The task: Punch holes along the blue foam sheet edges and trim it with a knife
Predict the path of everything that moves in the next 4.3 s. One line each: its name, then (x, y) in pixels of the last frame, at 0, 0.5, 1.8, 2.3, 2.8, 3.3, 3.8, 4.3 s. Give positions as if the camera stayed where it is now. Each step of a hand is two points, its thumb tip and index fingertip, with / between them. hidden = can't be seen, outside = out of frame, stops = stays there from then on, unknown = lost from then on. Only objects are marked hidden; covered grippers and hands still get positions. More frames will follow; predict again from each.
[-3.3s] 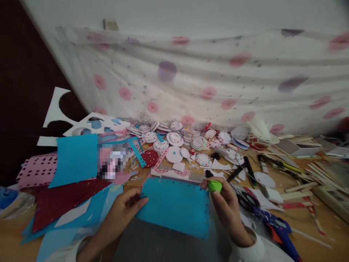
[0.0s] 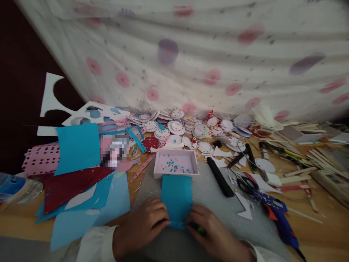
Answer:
blue foam sheet with punched edges: (177, 200) (177, 202) (177, 201) (177, 204) (176, 205) (174, 208) (162, 186) (149, 163)
small green hole punch: (200, 230) (197, 234) hidden hidden hidden hidden (214, 191) (214, 191)
left hand: (170, 223)/(170, 226) (168, 228)/(165, 229) (169, 253)/(176, 231) (162, 249)/(171, 232) (156, 232)/(160, 233) (172, 245)/(167, 240) unknown
right hand: (190, 227)/(188, 230) (185, 231)/(188, 234) (184, 242)/(175, 230) unknown

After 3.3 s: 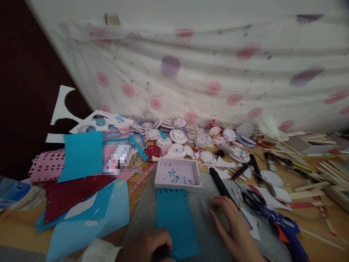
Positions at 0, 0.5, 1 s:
blue foam sheet with punched edges: (176, 222) (163, 198) (150, 174)

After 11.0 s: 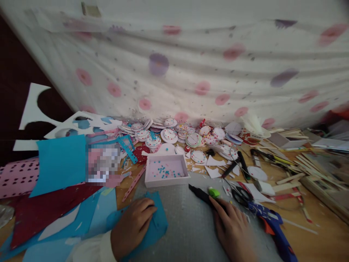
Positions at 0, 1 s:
blue foam sheet with punched edges: (143, 226) (136, 222)
black utility knife: (209, 200) (217, 204)
left hand: (151, 213)/(159, 211) (116, 160)/(116, 151)
right hand: (214, 213)/(210, 197) (178, 217)/(170, 211)

